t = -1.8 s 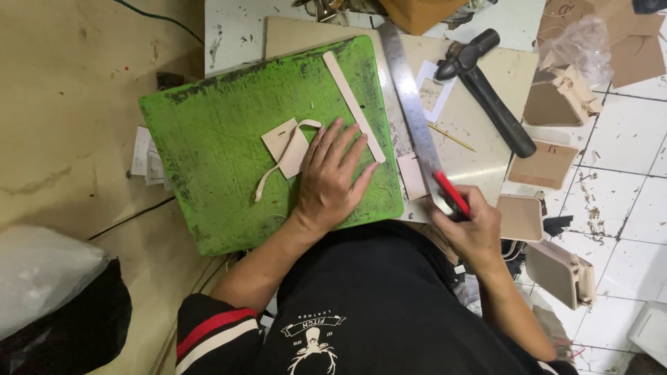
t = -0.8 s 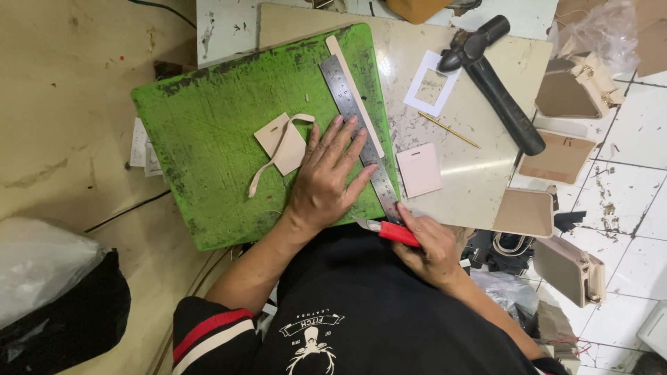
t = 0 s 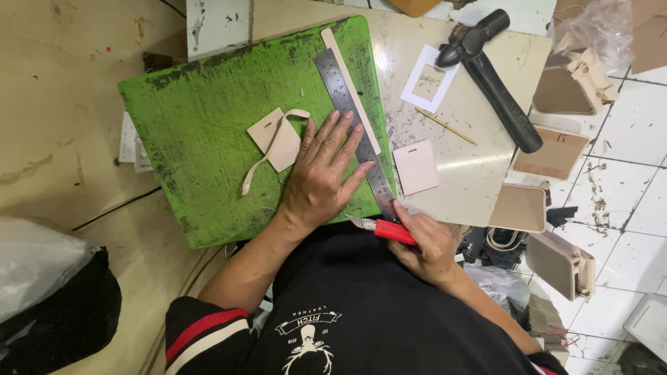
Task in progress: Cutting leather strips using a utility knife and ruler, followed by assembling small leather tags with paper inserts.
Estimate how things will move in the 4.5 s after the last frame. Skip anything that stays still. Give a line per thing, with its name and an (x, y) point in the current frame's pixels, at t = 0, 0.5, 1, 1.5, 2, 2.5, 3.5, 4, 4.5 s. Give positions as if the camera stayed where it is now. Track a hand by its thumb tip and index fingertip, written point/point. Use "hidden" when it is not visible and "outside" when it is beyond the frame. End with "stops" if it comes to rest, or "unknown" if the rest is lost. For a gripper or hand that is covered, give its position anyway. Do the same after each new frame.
red utility knife: (395, 231) (396, 229) (396, 229) (396, 229) (425, 197) (396, 170) (392, 168) (391, 166) (386, 161)
right hand: (388, 235)/(394, 206) (389, 231)/(394, 202) (389, 231)/(394, 203) (389, 230)/(393, 201) (414, 215)/(422, 191) (398, 203)/(403, 174) (395, 200)/(398, 172) (393, 199)/(396, 170) (394, 205)/(391, 164)

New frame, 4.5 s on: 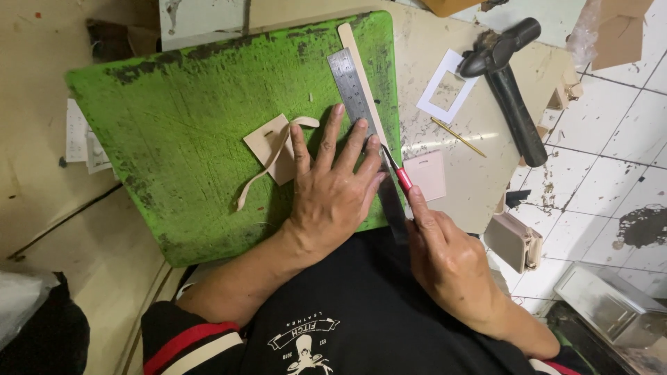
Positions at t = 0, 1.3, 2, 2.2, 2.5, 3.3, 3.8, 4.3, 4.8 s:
steel ruler: (371, 146) (370, 146) (372, 150) (373, 153) (374, 153) (372, 151) (371, 150) (371, 151) (425, 125)
red utility knife: (406, 183) (408, 197) (431, 202) (418, 194) (414, 192) (407, 186) (409, 195) (411, 203) (453, 242)
left hand: (386, 176)/(380, 142) (385, 176)/(378, 144) (387, 177)/(378, 143) (389, 176)/(379, 144) (388, 177)/(379, 143) (386, 175)/(378, 143) (387, 176)/(379, 142) (384, 177)/(378, 143) (363, 154)/(365, 130)
right hand: (411, 229)/(415, 191) (413, 243)/(418, 209) (426, 241)/(442, 209) (417, 228)/(425, 200) (413, 227)/(422, 197) (411, 229)/(415, 193) (413, 240)/(419, 205) (414, 245)/(422, 211) (425, 225)/(458, 206)

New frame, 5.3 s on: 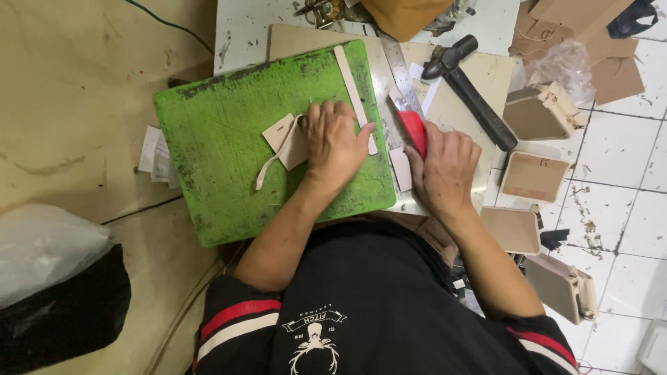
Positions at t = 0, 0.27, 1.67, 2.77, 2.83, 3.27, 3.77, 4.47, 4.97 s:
red utility knife: (415, 129) (433, 119) stops
straight beige leather strip: (355, 100) (355, 101) (355, 115) (350, 137) (349, 136) (350, 135) (350, 165) (363, 161) (363, 161)
left hand: (371, 127)/(351, 122) (370, 124)/(354, 122) (371, 153)/(366, 137) (375, 167)/(371, 147) (373, 168)/(370, 147) (374, 167)/(371, 155) (342, 146)/(346, 142) (328, 125)/(319, 106) (302, 141)/(296, 124)
right hand: (406, 149)/(427, 124) (398, 146)/(405, 131) (380, 149)/(378, 156) (379, 155)/(378, 163) (379, 154)/(378, 162) (376, 174)/(374, 173) (375, 205)/(375, 205) (458, 141)/(458, 131) (462, 143)/(454, 141)

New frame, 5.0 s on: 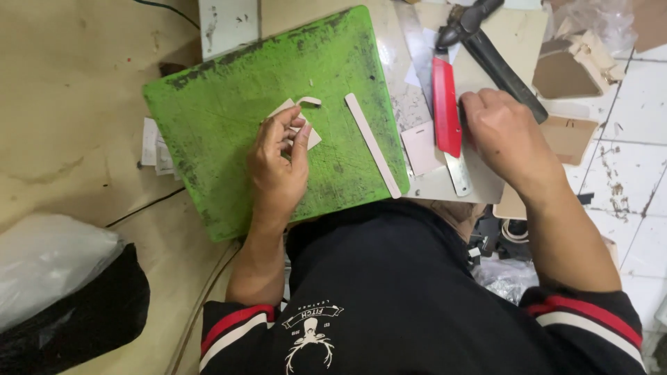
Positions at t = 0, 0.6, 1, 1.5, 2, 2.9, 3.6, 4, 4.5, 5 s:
steel ruler: (432, 96) (432, 96) (432, 96) (437, 89) (431, 85) (394, 169) (383, 163) (431, 124) (341, 125) (362, 123)
curved beige leather strip with slits: (302, 103) (302, 103) (306, 99) (282, 86) (286, 101) (286, 101) (290, 114) (351, 119) (340, 143) (345, 151)
thin gold pen refill: (473, 103) (475, 92) (472, 98) (460, 139) (435, 140) (434, 241) (430, 232) hidden hidden hidden
left hand: (305, 130)/(297, 111) (296, 123)/(284, 110) (299, 108)/(297, 107) (297, 88)/(283, 70) (369, 133)/(346, 93) (343, 102)/(335, 82) (292, 97)/(271, 92) (330, 124)/(334, 121) (336, 159)/(341, 156) (312, 128)/(316, 119)
right hand: (485, 118)/(476, 116) (487, 102)/(479, 104) (467, 101)/(464, 99) (443, 137)/(465, 116) (435, 140)/(447, 115) (418, 224)/(429, 203) (414, 215)/(427, 194) (443, 196)/(451, 175) (369, 186)/(371, 185) (382, 188)/(385, 193)

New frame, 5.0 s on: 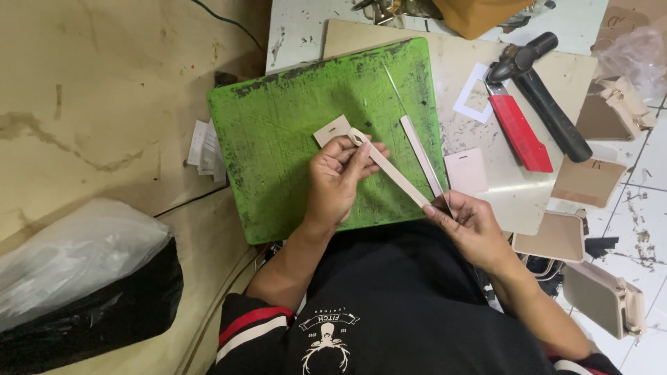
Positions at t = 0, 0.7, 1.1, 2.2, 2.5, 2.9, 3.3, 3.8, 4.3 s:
steel ruler: (419, 146) (398, 137) (420, 152) (408, 200) (407, 198) (407, 198) (408, 198) (408, 144) (409, 135)
curved beige leather strip with slits: (392, 171) (388, 158) (400, 171) (392, 160) (394, 161) (394, 162) (394, 162) (391, 168) (357, 144)
left hand: (369, 146)/(371, 138) (407, 171)/(409, 171) (384, 154)/(384, 145) (377, 161)/(381, 142) (378, 161)/(381, 142) (380, 164)/(383, 144) (381, 165)/(384, 145) (377, 159)/(378, 143) (379, 155)/(386, 149)
right hand: (425, 210)/(426, 215) (430, 215)/(422, 204) (446, 219)/(441, 206) (443, 248)/(448, 212) (443, 245)/(449, 210) (442, 242)/(449, 207) (441, 243)/(449, 206) (430, 201)/(430, 175) (436, 196)/(440, 168)

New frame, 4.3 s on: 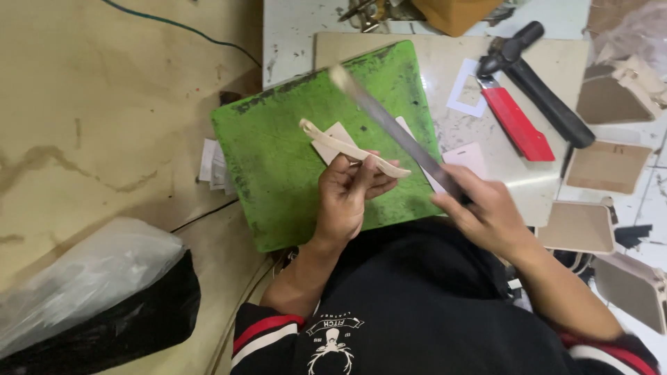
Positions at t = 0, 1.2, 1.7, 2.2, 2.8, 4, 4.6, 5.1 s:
steel ruler: (401, 138) (435, 207) (435, 210) (434, 208) (434, 208) (448, 199) (430, 184) (425, 179)
curved beige leather strip with slits: (352, 151) (349, 149) (351, 150) (351, 151) (353, 151) (313, 128) (309, 123) (309, 123)
thin gold pen refill: hidden (497, 254) (498, 258) (499, 257) (498, 256) (496, 265) (464, 254) (460, 254)
left hand: (372, 159)/(380, 153) (361, 158)/(375, 161) (362, 157)/(375, 161) (364, 156)/(379, 159) (365, 155)/(378, 159) (332, 141)/(333, 146) (405, 141)/(388, 114) (401, 136)/(390, 114)
right hand: (432, 196)/(434, 168) (471, 243)/(471, 210) (471, 246)/(473, 213) (471, 243)/(474, 212) (472, 242)/(474, 211) (475, 249)/(483, 219) (449, 239)/(460, 209) (444, 238)/(456, 209)

